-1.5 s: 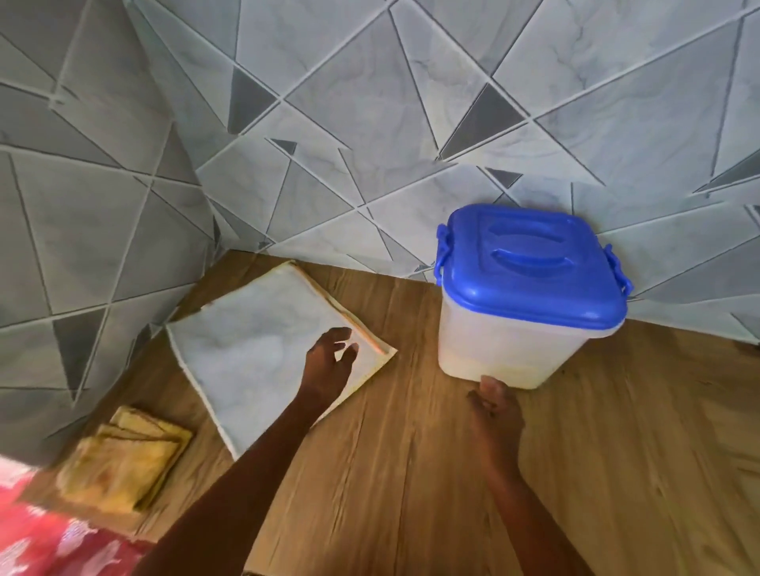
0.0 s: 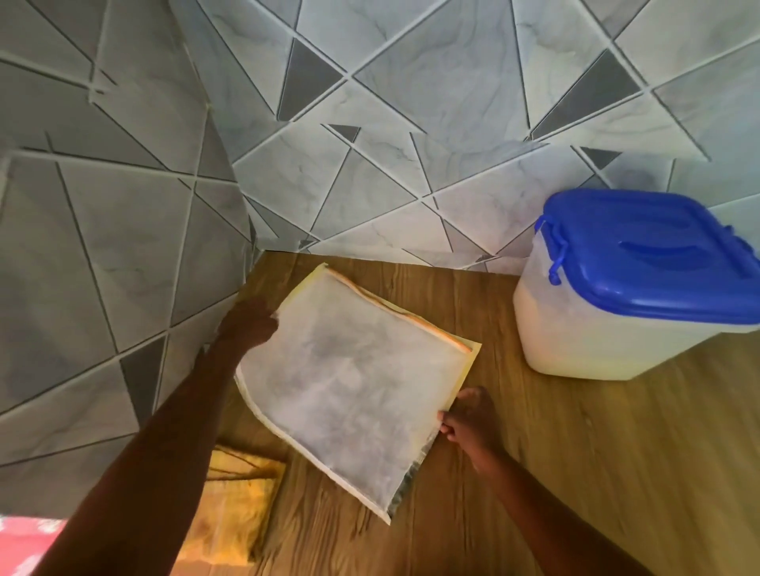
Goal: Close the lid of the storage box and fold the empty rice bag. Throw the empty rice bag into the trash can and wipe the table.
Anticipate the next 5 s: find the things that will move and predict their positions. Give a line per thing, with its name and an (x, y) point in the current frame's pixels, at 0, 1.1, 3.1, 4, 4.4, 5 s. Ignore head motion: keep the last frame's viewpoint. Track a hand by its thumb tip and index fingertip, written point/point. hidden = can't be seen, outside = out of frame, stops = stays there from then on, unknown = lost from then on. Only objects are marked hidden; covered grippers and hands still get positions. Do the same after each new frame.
empty printed rice bag: (354, 382) (428, 425) (485, 382) (495, 397) (521, 459) outside
left hand: (275, 314)/(267, 314) (388, 385)/(387, 375) (418, 419)/(425, 398) (434, 430)/(418, 381) (473, 482)/(446, 438) outside
right hand: (441, 414)/(457, 400) (459, 422)/(470, 413) (512, 403)/(507, 392) (522, 431)/(505, 362) (541, 443)/(521, 400) outside

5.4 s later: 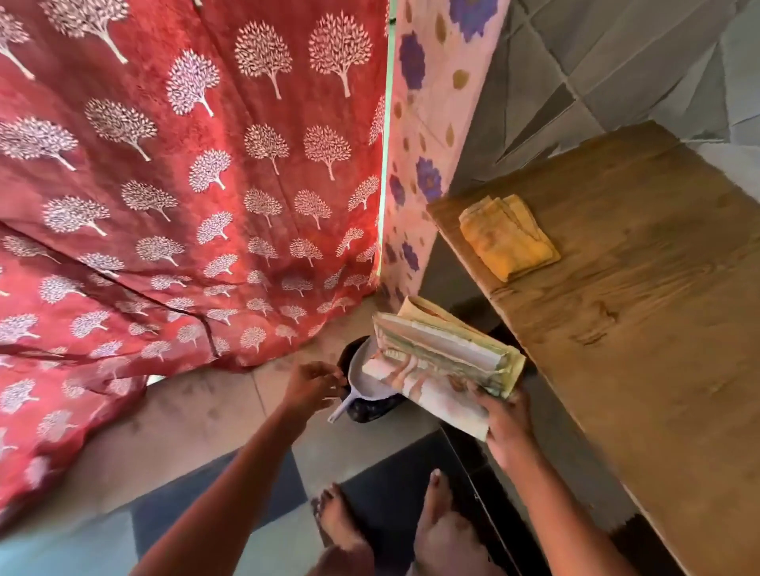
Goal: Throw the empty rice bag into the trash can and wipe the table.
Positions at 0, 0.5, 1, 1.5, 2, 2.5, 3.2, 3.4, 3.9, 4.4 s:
empty printed rice bag: (443, 366) (401, 358) (416, 365) (406, 366) (384, 376) stops
lavender plastic dustpan: (369, 374) (369, 374) (371, 371) (340, 351) (346, 357) (352, 360) (378, 348) (388, 354) (426, 324) (449, 325)
yellow checked cloth: (507, 236) (507, 236) (507, 236) (507, 236) (507, 236) (507, 236) (507, 236) (507, 236) (501, 230) (528, 237)
left hand: (338, 382)/(340, 383) (340, 401)/(335, 395) (339, 410)/(339, 410) (316, 398)/(324, 400) (326, 396)/(320, 404) (326, 396)/(320, 405) (327, 391)/(316, 398) (337, 397)/(324, 402) (373, 361)/(363, 362) (400, 356)/(386, 360)
right hand: (462, 390)/(472, 368) (411, 375)/(418, 367) (424, 379)/(432, 374) (415, 384)/(421, 381) (385, 388)/(384, 379) (385, 379)/(386, 377) (439, 379)/(436, 369) (463, 382)/(458, 373) (497, 253)/(517, 223) (542, 274)/(546, 240)

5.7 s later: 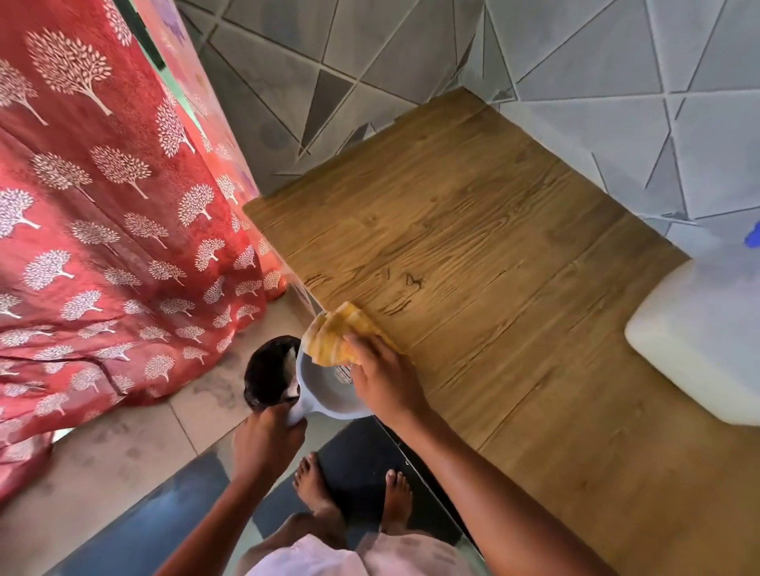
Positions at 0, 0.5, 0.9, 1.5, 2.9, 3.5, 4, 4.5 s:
lavender plastic dustpan: (336, 382) (349, 382) (358, 391) (368, 408) (412, 459) (435, 490) (454, 523) (475, 543)
yellow checked cloth: (344, 335) (539, 222) (420, 312) (568, 271) (456, 412) (621, 376) (514, 468) (540, 474)
left hand: (299, 425)/(289, 428) (308, 440)/(297, 440) (312, 446)/(300, 452) (332, 467)/(316, 479) (372, 511)/(358, 520) (391, 553)/(375, 563) outside outside
right hand: (357, 364)/(350, 336) (555, 253)/(557, 227) (417, 347)/(409, 326) (572, 298)/(567, 271) (461, 457)/(447, 426) (622, 415)/(615, 388) (562, 513)/(538, 462) (547, 523)/(529, 485)

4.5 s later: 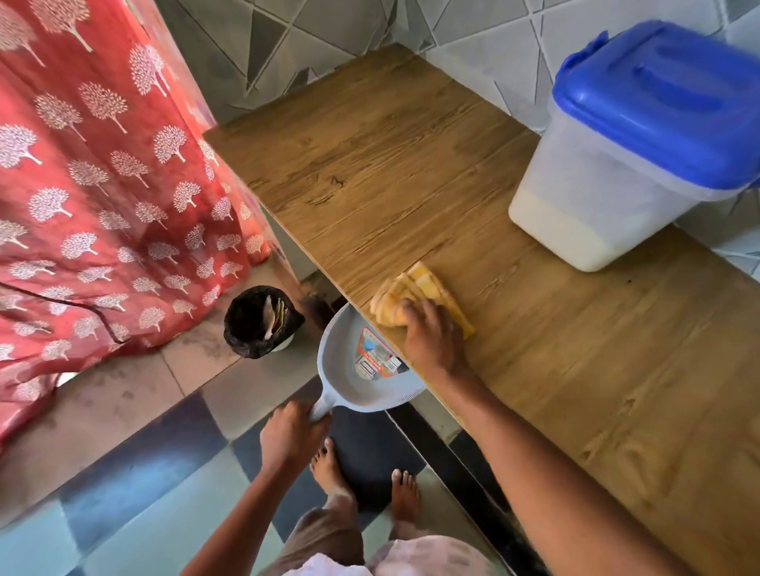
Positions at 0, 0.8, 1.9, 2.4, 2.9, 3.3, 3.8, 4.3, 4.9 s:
lavender plastic dustpan: (369, 361) (394, 381) (397, 415) (438, 435) (459, 458) (466, 456) (467, 459) (485, 476) (508, 510)
yellow checked cloth: (417, 299) (486, 305) (415, 398) (640, 346) (589, 352) (638, 309) (554, 373) (557, 405) (690, 416)
left hand: (326, 415)/(314, 427) (353, 435)/(343, 450) (369, 460)/(357, 477) (394, 488)/(386, 508) (430, 520)/(420, 541) (440, 518)/(436, 544) (439, 519)/(426, 533) (457, 538)/(445, 547) outside
right hand: (414, 326)/(409, 310) (484, 337)/(475, 317) (436, 417)/(425, 389) (622, 366)/(621, 344) (628, 380)/(612, 345) (634, 331)/(626, 310) (595, 397)/(573, 366) (570, 443)/(545, 416) (693, 459)/(674, 423)

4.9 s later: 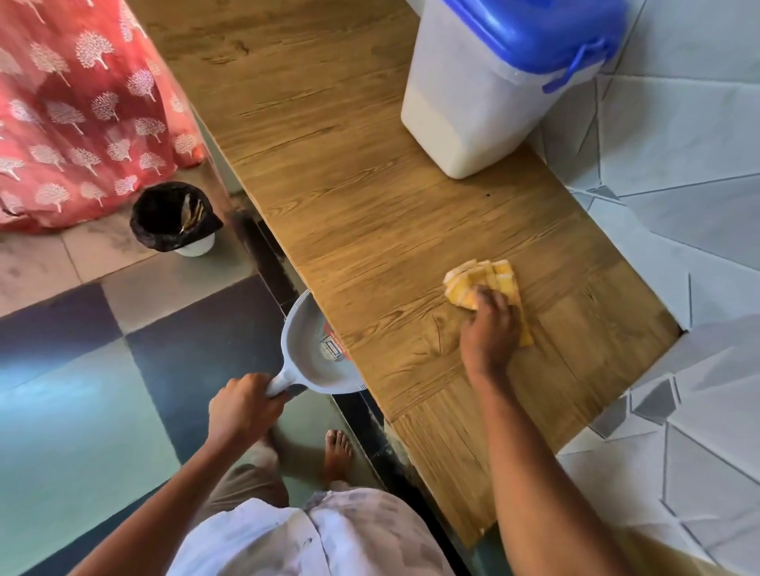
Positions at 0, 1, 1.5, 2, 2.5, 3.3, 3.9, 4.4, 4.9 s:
lavender plastic dustpan: (322, 347) (336, 374) (334, 358) (323, 341) (301, 339) (214, 265) (99, 153) (119, 166) (124, 180)
yellow checked cloth: (486, 290) (386, 372) (468, 302) (511, 204) (333, 324) (206, 213) (139, 128) (171, 161) (188, 180)
left hand: (289, 394)/(269, 408) (309, 412)/(297, 425) (306, 387)/(287, 400) (297, 371)/(275, 380) (286, 375)/(271, 390) (156, 314)/(139, 325) (51, 193)/(51, 203) (106, 185)/(105, 194) (105, 197)/(106, 201)
right hand: (477, 321)/(477, 298) (398, 411)/(387, 375) (456, 329)/(459, 307) (507, 227)/(512, 211) (343, 353)/(322, 332) (225, 230)/(218, 203) (144, 137)/(144, 119) (174, 164)/(177, 153) (191, 185)/(190, 173)

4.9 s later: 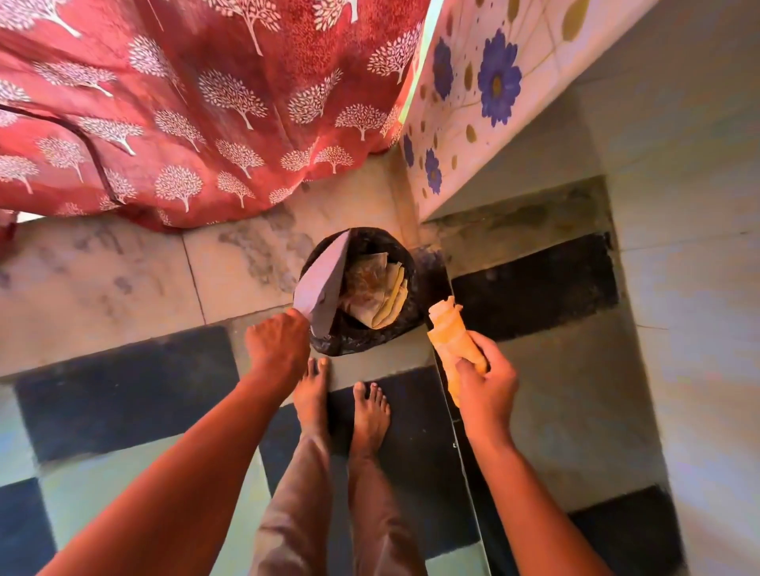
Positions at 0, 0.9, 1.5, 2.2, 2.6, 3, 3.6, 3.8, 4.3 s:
lavender plastic dustpan: (323, 285) (370, 288) (364, 283) (392, 314) stops
yellow checked cloth: (456, 344) (439, 323) (418, 306) hidden hidden hidden hidden hidden hidden
left hand: (289, 328)/(288, 327) (310, 319)/(304, 317) (320, 302)/(312, 298) unknown
right hand: (461, 361)/(463, 330) (444, 338)/(446, 310) (423, 325)/(421, 295) unknown

